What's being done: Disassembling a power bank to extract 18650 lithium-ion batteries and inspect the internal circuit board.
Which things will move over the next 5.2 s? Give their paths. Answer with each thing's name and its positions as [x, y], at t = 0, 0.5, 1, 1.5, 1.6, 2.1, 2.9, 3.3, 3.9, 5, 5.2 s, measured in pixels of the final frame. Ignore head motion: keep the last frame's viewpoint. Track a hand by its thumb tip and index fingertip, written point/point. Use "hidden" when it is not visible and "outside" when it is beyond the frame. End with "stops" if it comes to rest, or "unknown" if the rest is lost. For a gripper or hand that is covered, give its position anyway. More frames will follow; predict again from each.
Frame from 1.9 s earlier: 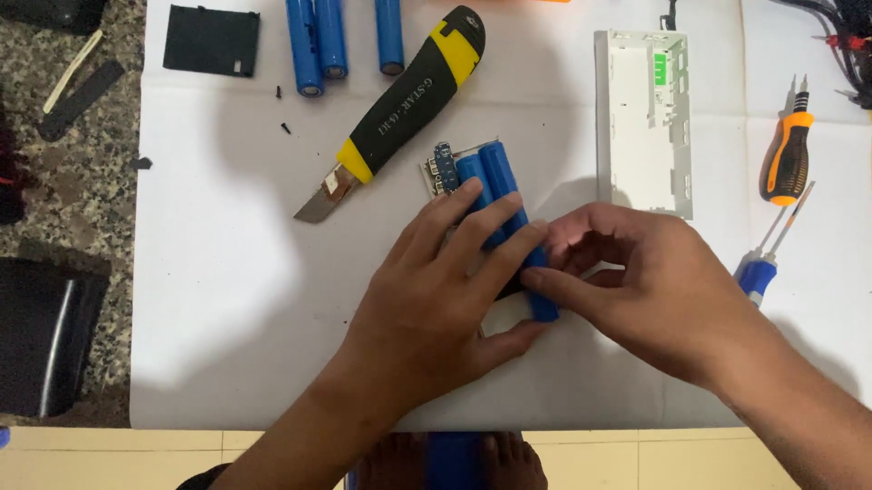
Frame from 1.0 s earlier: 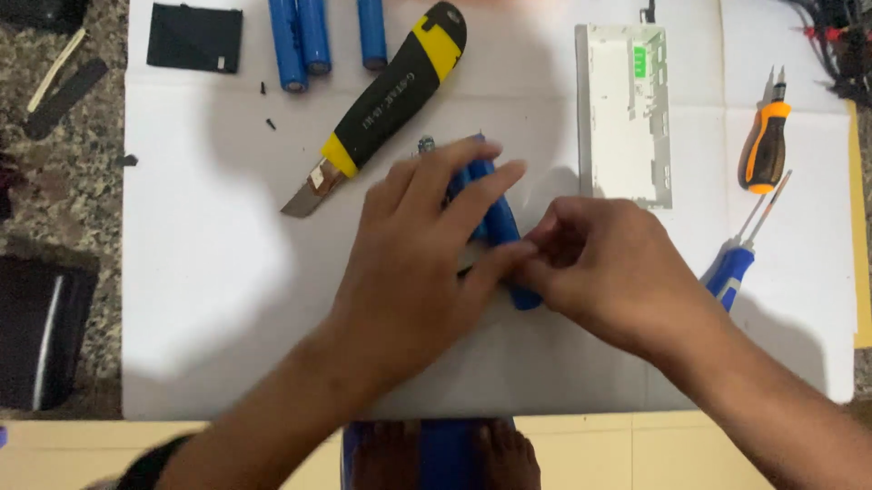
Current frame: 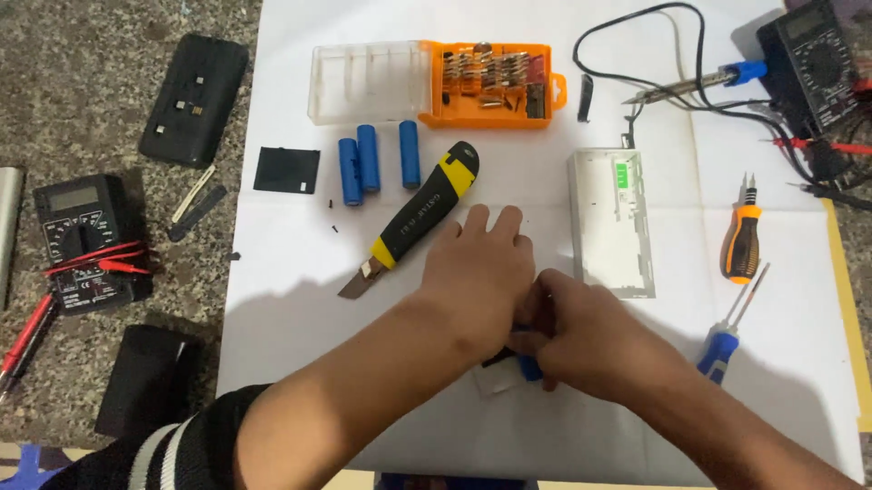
blue 18650 battery: [350, 171] [349, 174] [349, 177] [342, 179] [344, 178] [529, 319] [535, 319] [524, 324] [518, 341] [512, 350] [509, 347]
blue 18650 battery: [527, 359] [519, 360] [517, 362] [518, 363] [527, 371] [527, 371] [527, 371] [527, 371] hidden [531, 337] [526, 332]
left hand: [504, 324]/[516, 260] [384, 175]/[381, 124] [400, 203]/[361, 127] [375, 230]/[336, 120] [390, 235]/[329, 121] [556, 387]/[526, 264] [531, 346]/[517, 317] [526, 373]/[502, 359] [520, 359]/[509, 325] [534, 384]/[508, 329] [531, 383]/[509, 321]
right hand: [518, 339]/[531, 322] [517, 336]/[552, 344] [514, 325]/[532, 330] [528, 317]/[531, 316] [531, 306]/[534, 301] [534, 350]/[511, 286] [527, 331]/[543, 294] [533, 324]/[517, 266] [517, 360]/[515, 315] [528, 328]/[523, 292] [524, 339]/[510, 301]

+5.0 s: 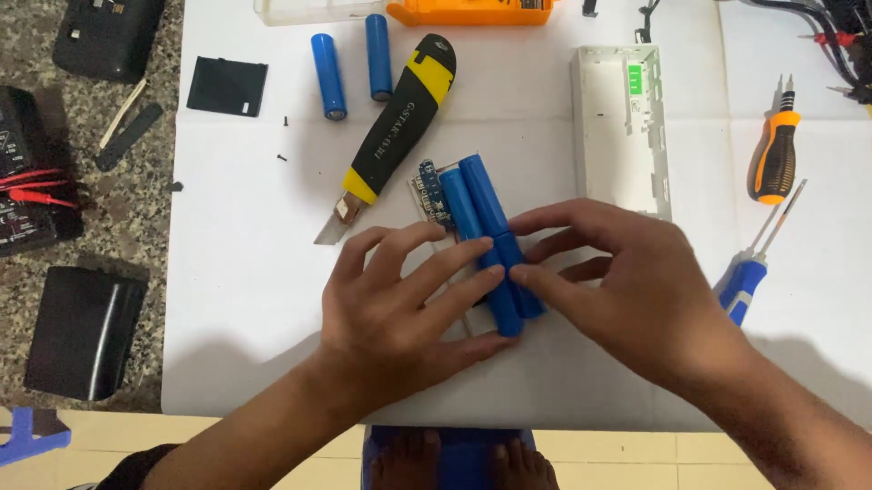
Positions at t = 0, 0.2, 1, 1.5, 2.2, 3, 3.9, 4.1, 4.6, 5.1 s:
blue 18650 battery: [499, 294] [495, 290] [490, 292] [487, 293] [484, 293] [485, 300] [570, 214] [542, 238] [521, 264] [538, 278]
blue 18650 battery with wires: [462, 210] [462, 210] [458, 216] [458, 210] [454, 206] [451, 216] [468, 247] [476, 247] [474, 249] [480, 245]
blue 18650 battery: [482, 195] [482, 195] [479, 199] [478, 195] [474, 194] [468, 190] [488, 240] [489, 247] stops
blue 18650 battery: [519, 275] [514, 270] [511, 278] [512, 281] [508, 285] [508, 285] [510, 328] [511, 337] stops
white power bank cover with circuit board: [461, 256] [461, 256] [451, 262] [455, 261] [449, 257] [448, 266] [467, 295] stops
left hand: [524, 332]/[493, 270] [520, 330]/[494, 259] [492, 313]/[466, 167] [468, 251]/[462, 145] [460, 263]/[458, 147] [457, 267]/[458, 157] [465, 305]/[471, 171] [462, 269]/[462, 205] [461, 266]/[461, 224] [461, 273]/[461, 231]
right hand: [517, 268]/[512, 228] [513, 282]/[497, 239] [509, 292]/[500, 259] [498, 351]/[482, 246] [478, 353]/[486, 254] [487, 362]/[475, 254] [531, 294]/[540, 171] [478, 304]/[489, 202] [479, 313]/[504, 240] [483, 307]/[520, 259]

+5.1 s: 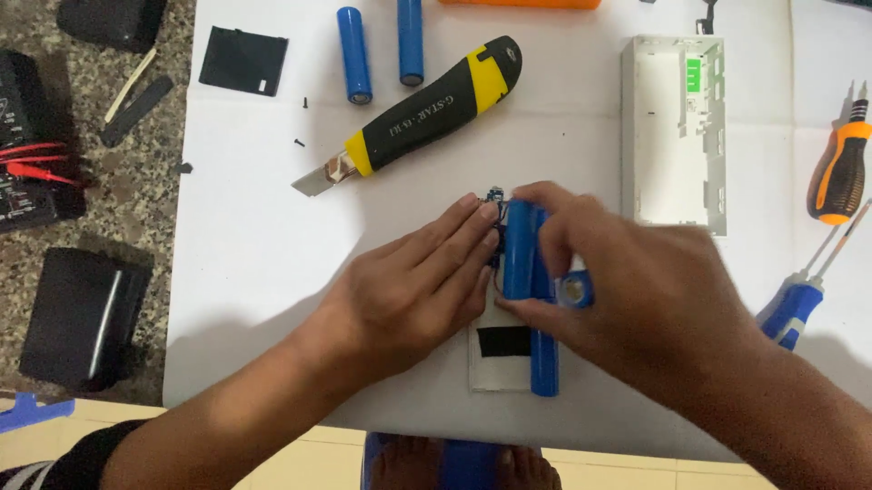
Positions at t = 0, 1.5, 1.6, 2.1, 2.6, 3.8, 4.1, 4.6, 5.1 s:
blue 18650 battery: [576, 289] [598, 268] [607, 276] [607, 292] [617, 282] [586, 279] [577, 282] [562, 288] [577, 277]
left hand: [492, 278]/[497, 234] [495, 282]/[502, 234] [495, 280]/[501, 234] [503, 256]/[505, 195] [503, 258]/[505, 210] [488, 281]/[495, 223] [487, 283]/[493, 221] [489, 303]/[488, 229] [489, 320]/[484, 244]
right hand: [512, 315]/[558, 267] [517, 310]/[526, 193] [515, 313]/[531, 204] [510, 327]/[552, 240] [510, 319]/[562, 235] [511, 308]/[512, 215] [508, 303]/[515, 215] [509, 287]/[510, 223] [509, 287]/[512, 219]

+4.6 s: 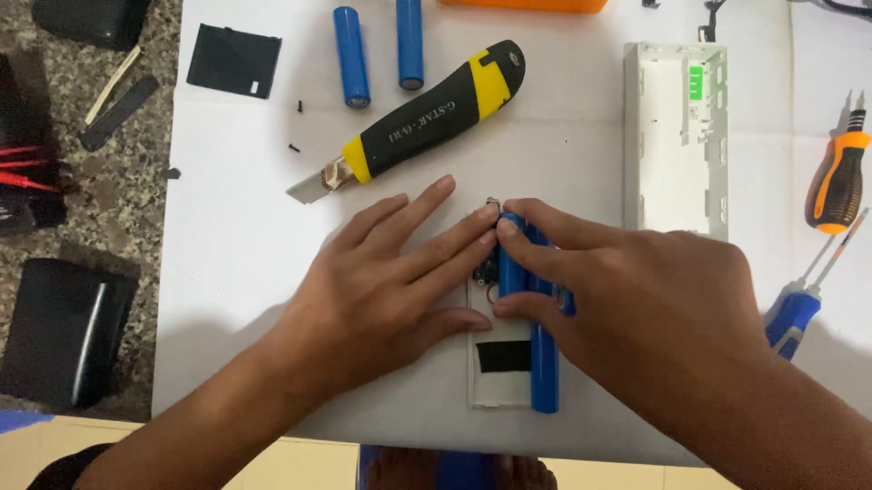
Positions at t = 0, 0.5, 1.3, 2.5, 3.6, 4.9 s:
blue 18650 battery: [565, 299] [581, 288] [595, 291] [615, 274] [623, 285] [603, 284]
blue 18650 battery with wires: [511, 256] [513, 258] [517, 260] [519, 191] [533, 212] [514, 182]
blue 18650 battery: [540, 265] [540, 265] [540, 265] [540, 265] [549, 178] [539, 167]
blue 18650 battery: [544, 365] [544, 365] [544, 365] [544, 365] [544, 365] [630, 273]
white power bank cover with circuit board: [501, 316] [503, 317] [507, 315] [556, 292] [544, 256] [576, 310]
left hand: [492, 316]/[492, 241] [492, 332]/[487, 256] [502, 321]/[486, 253] [562, 284]/[572, 240] [543, 246]/[555, 190] [577, 257]/[616, 249]
right hand: [512, 298]/[512, 232] [511, 297]/[513, 228] [518, 314]/[516, 203] [614, 314]/[626, 243] [618, 347]/[622, 231] [637, 302]/[614, 211]

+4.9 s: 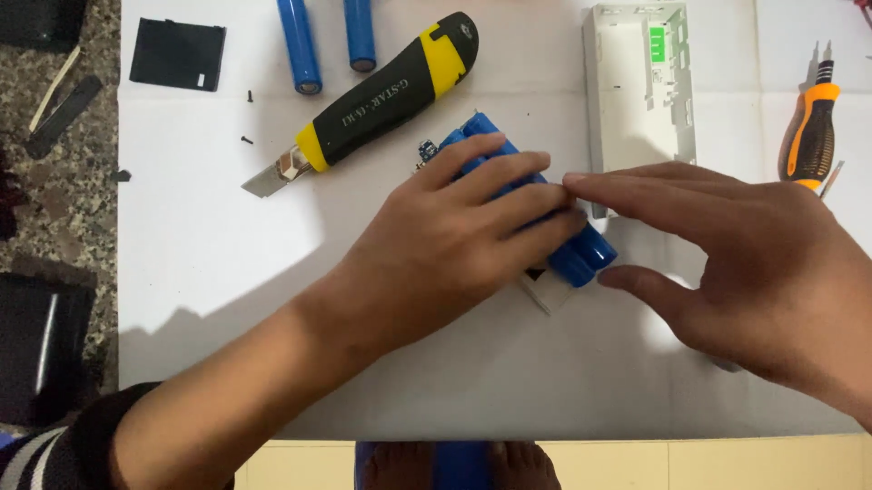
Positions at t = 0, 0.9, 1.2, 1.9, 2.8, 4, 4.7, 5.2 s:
blue 18650 battery: [564, 257] [567, 256] [567, 256] [558, 243] [557, 220] [606, 281] stops
blue 18650 battery: [298, 44] [298, 44] [298, 44] [298, 44] [298, 44] [298, 44] [286, 36] [277, 30]
blue 18650 battery with wires: [466, 158] [472, 156] [475, 158] [496, 191] hidden [478, 205] stops
blue 18650 battery: [496, 143] hidden hidden hidden hidden [505, 182] stops
blue 18650 battery: [590, 244] [586, 237] [586, 237] [589, 237] hidden [618, 250] stops
white power bank cover with circuit board: [541, 287] [535, 272] [536, 275] [531, 262] [537, 278] [525, 291] stops
left hand: [540, 233]/[577, 220] [557, 222]/[539, 188] [555, 227]/[543, 194] [539, 237]/[522, 216] [507, 219]/[545, 165] [331, 88]/outside [361, 86]/outside [334, 102]/outside
right hand: [605, 275]/[574, 182] [588, 299]/[571, 194] [579, 296]/[574, 200] [581, 280]/[554, 209] [596, 258]/[537, 235] outside/[537, 389] [512, 456]/[493, 354] [513, 335]/[498, 283]

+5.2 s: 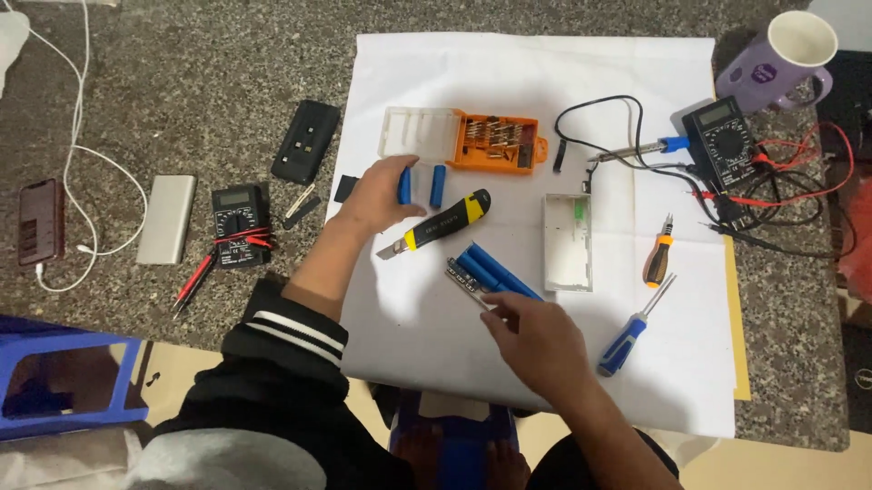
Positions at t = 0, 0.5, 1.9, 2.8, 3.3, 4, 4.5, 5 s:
blue 18650 battery: [405, 185] [474, 253] [557, 293] [582, 283] [545, 302] [534, 305] [507, 311] [503, 299]
blue 18650 battery with wires: [478, 272] hidden [496, 280] [484, 274] hidden hidden hidden hidden
blue 18650 battery: [489, 264] hidden [507, 273] [497, 271] hidden hidden [516, 284] [512, 281]
white power bank cover with circuit board: [481, 290] [481, 290] [504, 299] [499, 298] [503, 313] stops
left hand: [424, 216]/[416, 160] [464, 300]/[494, 213] [470, 299]/[504, 263] [484, 304]/[509, 253] [518, 304]/[536, 286] [517, 280]/[511, 295] [497, 298]/[506, 291] [493, 307]/[499, 288]
right hand: [484, 317]/[484, 301] [486, 290]/[495, 261] [545, 296]/[560, 262] [582, 272]/[605, 278] [556, 280]/[552, 289] [548, 294]/[544, 296] [526, 322]/[528, 305] [515, 315]/[522, 301]

